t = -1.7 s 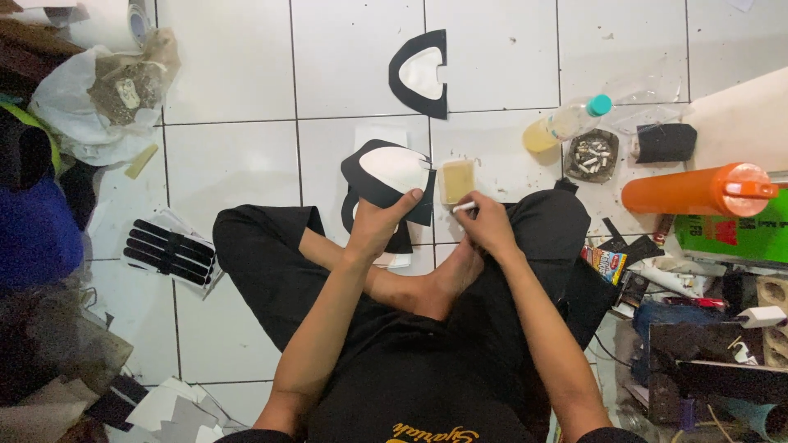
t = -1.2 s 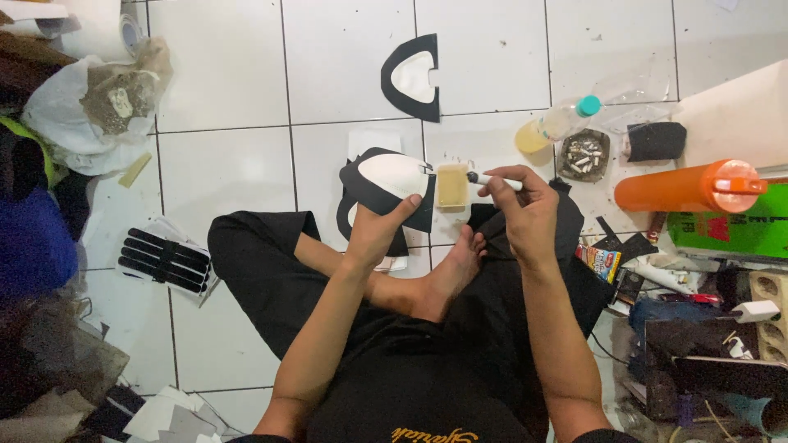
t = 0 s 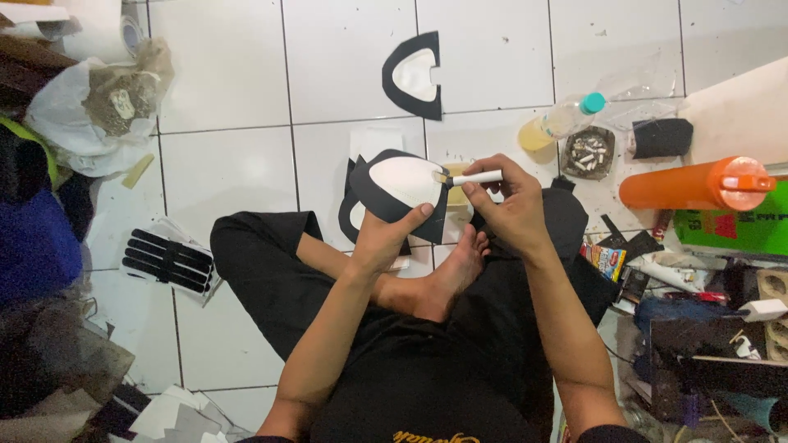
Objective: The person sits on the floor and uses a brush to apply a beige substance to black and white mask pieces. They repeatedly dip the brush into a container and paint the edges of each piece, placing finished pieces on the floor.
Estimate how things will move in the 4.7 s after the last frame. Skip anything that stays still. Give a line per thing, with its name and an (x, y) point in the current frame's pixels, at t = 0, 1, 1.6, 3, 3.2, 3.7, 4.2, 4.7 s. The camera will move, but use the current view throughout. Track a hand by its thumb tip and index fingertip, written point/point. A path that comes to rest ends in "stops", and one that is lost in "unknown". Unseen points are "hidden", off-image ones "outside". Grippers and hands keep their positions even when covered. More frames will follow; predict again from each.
white-handled glue brush: (473, 178) (462, 200) (459, 210) (470, 194) (471, 196) (461, 219) (450, 230) (490, 187)
black and white mask piece: (400, 188) (391, 180) (384, 178) (398, 201) (398, 192) (390, 181) (382, 178) (372, 66)
left hand: (429, 212)/(408, 177) (418, 196)/(405, 171) (414, 193)/(397, 173) (422, 216)/(405, 186) (423, 211)/(402, 174) (417, 200)/(396, 170) (411, 177)/(394, 162) (389, 63)/(383, 65)
right hand: (461, 185)/(466, 174) (450, 212)/(448, 198) (449, 222)/(446, 207) (458, 192)/(463, 180) (457, 198)/(462, 186) (447, 226)/(444, 214) (444, 231)/(439, 215) (485, 187)/(484, 184)

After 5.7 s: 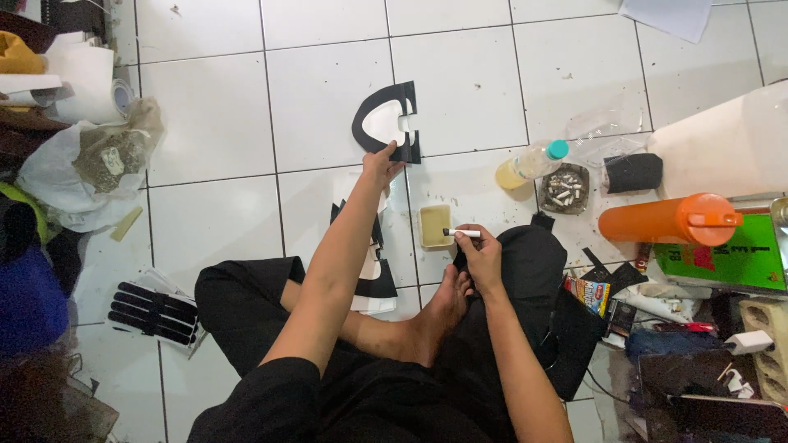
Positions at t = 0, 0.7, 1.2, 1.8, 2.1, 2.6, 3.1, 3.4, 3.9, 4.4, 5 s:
white-handled glue brush: (462, 233) (465, 226) (434, 228) (433, 248) (438, 250) (440, 252) (441, 252) (476, 236) (480, 261) (448, 248) (471, 257)
black and white mask piece: (382, 123) (374, 140) stops
black and white mask piece: (371, 262) (371, 262) (371, 262) (371, 262) (338, 267) (354, 266) (355, 277) (351, 317) (382, 339) (353, 327) (368, 329)
left hand: (394, 144)/(385, 151) (363, 231)/(319, 218) (355, 237)/(332, 228) (350, 251)/(325, 227) (343, 242)/(325, 224) (358, 223)/(357, 221) (348, 240)/(357, 239) (369, 260)/(382, 258) (401, 284)/(415, 280) (363, 272)/(376, 272) (380, 277)/(393, 274)
right hand: (457, 234)/(458, 231) (457, 228)/(462, 222) (433, 233)/(435, 227) (431, 248)/(436, 242) (430, 253)/(440, 251) (434, 256)/(443, 252) (438, 255)/(442, 248) (465, 241)/(473, 231) (469, 261)/(473, 252) (434, 247)/(451, 253) (463, 263)/(465, 250)

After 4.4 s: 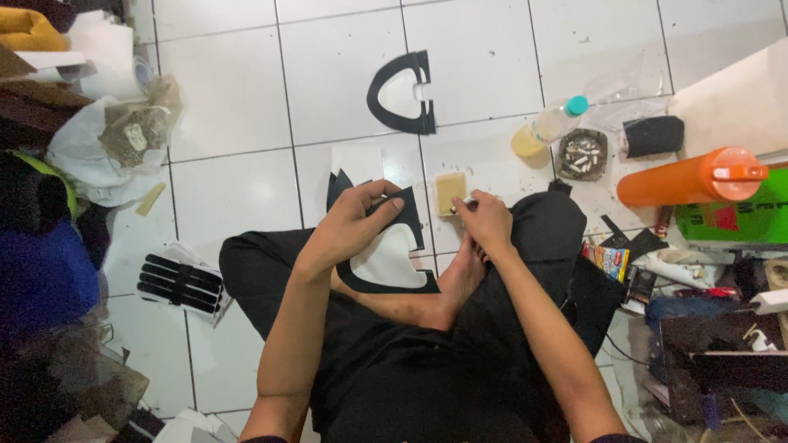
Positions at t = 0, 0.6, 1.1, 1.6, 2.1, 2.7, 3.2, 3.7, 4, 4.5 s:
white-handled glue brush: (468, 203) (497, 186) (484, 219) (484, 221) (478, 239) (474, 255) (463, 210) (435, 215) (436, 213) (437, 203)
black and white mask piece: (387, 251) (399, 255) (404, 275) (406, 278) (407, 277) (406, 268) (391, 237) (385, 236) (387, 245) (389, 257)
left hand: (393, 202)/(405, 206) (410, 207)/(421, 208) (422, 224)/(431, 231) (428, 234)/(436, 234) (421, 229)/(430, 229) (414, 207)/(422, 209) (395, 182)/(400, 183) (387, 181)/(392, 184) (393, 188)/(398, 193) (401, 198)/(404, 207)
right hand: (454, 202)/(471, 209) (490, 190)/(491, 181) (472, 222)/(470, 217) (470, 220)/(473, 223) (462, 235)/(468, 233) (455, 257)/(459, 253) (454, 218)/(456, 203) (425, 220)/(426, 208) (421, 218)/(422, 208) (426, 212)/(423, 200)

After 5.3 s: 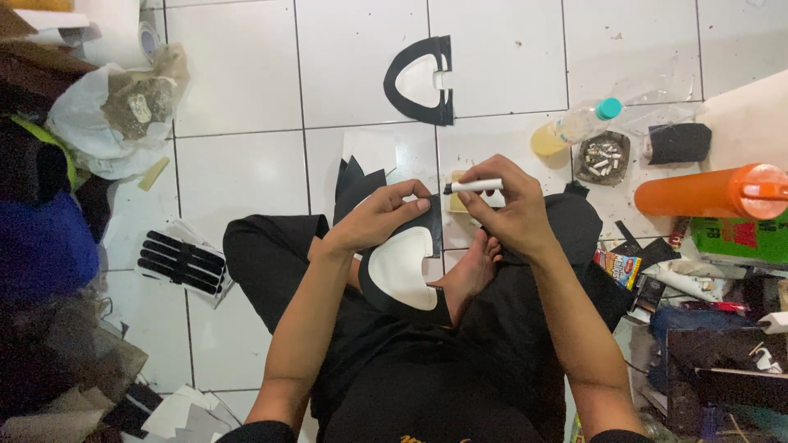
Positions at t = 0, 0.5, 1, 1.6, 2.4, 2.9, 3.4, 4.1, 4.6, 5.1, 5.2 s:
white-handled glue brush: (474, 186) (463, 223) (471, 223) (498, 216) (461, 200) (457, 187) (467, 202) (474, 207) (465, 216) (490, 179) (488, 180)
black and white mask piece: (403, 263) (406, 249) (406, 243) (399, 229) (365, 190) (370, 180) (375, 175) (381, 168) (382, 171) (399, 178) (403, 182)
left hand: (426, 199)/(431, 206) (413, 180)/(417, 188) (409, 174)/(413, 181) (400, 162)/(404, 169) (377, 183)/(385, 175) (389, 205)/(386, 187) (400, 197)/(389, 173) (408, 196)/(390, 167) (408, 194)/(395, 166) (423, 204)/(407, 172) (428, 205)/(410, 170)
right hand: (456, 193)/(458, 180) (450, 230)/(448, 216) (455, 235)/(451, 219) (477, 231)/(478, 217) (449, 219)/(448, 205) (454, 192)/(457, 185) (462, 212)/(465, 203) (468, 205)/(479, 215) (461, 211)/(471, 217) (479, 184)/(487, 169) (480, 182)/(484, 170)

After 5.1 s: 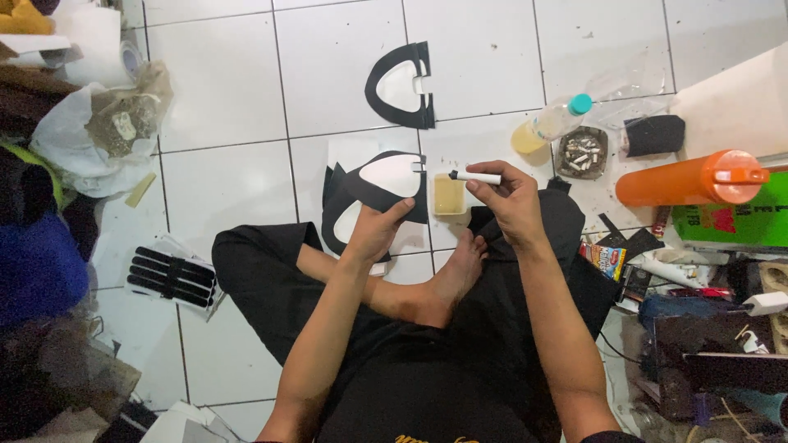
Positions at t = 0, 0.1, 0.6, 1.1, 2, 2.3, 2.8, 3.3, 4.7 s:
white-handled glue brush: (475, 177) (473, 178) (460, 210) (476, 184) (476, 188) (469, 193) (470, 194) (470, 197) (459, 242)
left hand: (412, 206)/(396, 176) (417, 207)/(398, 174) (404, 200)/(383, 171) (405, 207)/(385, 174) (427, 218)/(407, 178) (428, 219)/(406, 178) (423, 213)/(416, 180) (418, 208)/(411, 180) (414, 201)/(401, 177)
right hand: (465, 182)/(472, 168) (465, 180)/(469, 169) (455, 208)/(461, 203) (489, 173)/(482, 186) (456, 187)/(463, 181) (452, 188)/(458, 183) (449, 199)/(454, 190) (452, 207)/(453, 193) (446, 242)/(443, 229)

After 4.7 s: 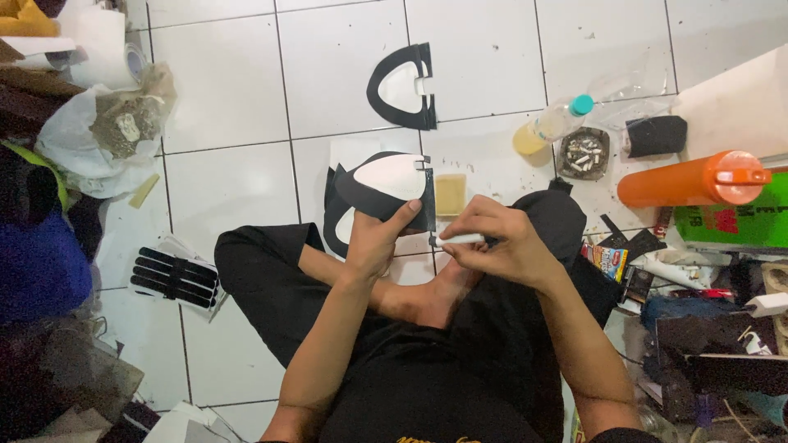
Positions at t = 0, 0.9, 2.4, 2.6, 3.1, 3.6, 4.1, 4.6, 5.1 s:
white-handled glue brush: (459, 240) (470, 201) (479, 194) (471, 197) (451, 178) (445, 184) (462, 195) (456, 199) (483, 168)
black and white mask piece: (388, 183) (402, 193) (389, 88) (388, 90) (389, 77) stops
black and white mask piece: (348, 226) (348, 226) (348, 226) (348, 226) (348, 226) (348, 226) (348, 226) (369, 182) (390, 202)
left hand: (414, 199)/(402, 174) (422, 215)/(420, 187) (404, 119)/(393, 126) (400, 123)/(393, 132) (367, 181)/(344, 163) (372, 193)/(346, 175) (370, 195)/(348, 177) (371, 161)/(364, 161) (384, 170)/(395, 171)
right hand: (447, 240)/(444, 227) (452, 202)/(455, 190) (469, 194)/(473, 191) (461, 198)/(465, 194) (449, 184)/(448, 176) (445, 187)/(446, 181) (452, 194)/(463, 197) (451, 199)/(463, 201) (479, 172)/(483, 162)

